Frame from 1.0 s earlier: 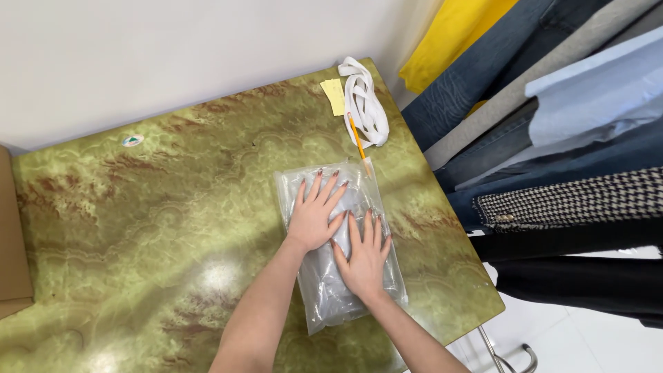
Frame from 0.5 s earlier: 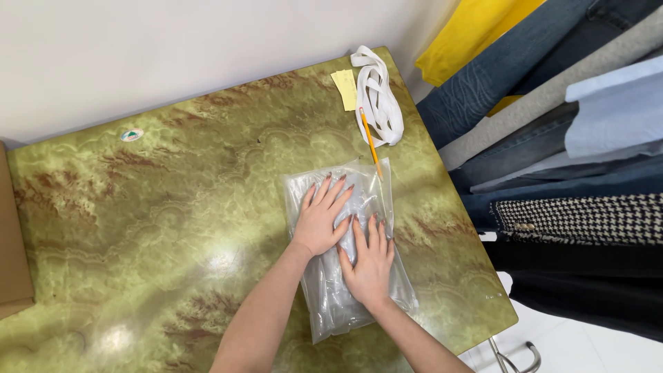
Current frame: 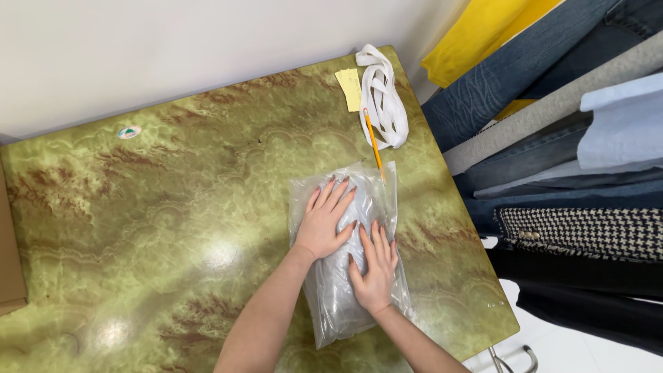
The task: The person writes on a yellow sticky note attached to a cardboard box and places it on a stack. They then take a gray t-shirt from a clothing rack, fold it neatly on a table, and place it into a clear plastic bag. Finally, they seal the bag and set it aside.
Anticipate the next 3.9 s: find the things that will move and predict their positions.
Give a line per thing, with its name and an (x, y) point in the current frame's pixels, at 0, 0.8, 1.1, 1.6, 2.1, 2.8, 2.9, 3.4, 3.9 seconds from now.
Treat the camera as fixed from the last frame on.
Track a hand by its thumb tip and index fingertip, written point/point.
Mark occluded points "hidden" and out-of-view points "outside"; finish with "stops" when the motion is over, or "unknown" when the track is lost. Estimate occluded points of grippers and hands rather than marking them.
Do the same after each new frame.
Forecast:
clear plastic bag with folded gray t-shirt: (349, 252) (349, 259) (343, 261) (307, 252) (252, 186) (253, 148) (255, 146) (254, 153) (254, 153)
left hand: (354, 223)/(355, 191) (318, 181)/(307, 170) (287, 198)/(288, 203) (227, 265)/(227, 273) (192, 230)/(192, 232) (177, 213)/(177, 207) (147, 246)/(148, 238) outside outside
right hand: (353, 257)/(361, 229) (424, 307)/(434, 302) (401, 298)/(404, 294) (377, 270)/(383, 265) (317, 174)/(320, 166) (246, 204)/(240, 168) (251, 201)/(242, 166) (162, 314)/(149, 272) (25, 347)/(59, 301)

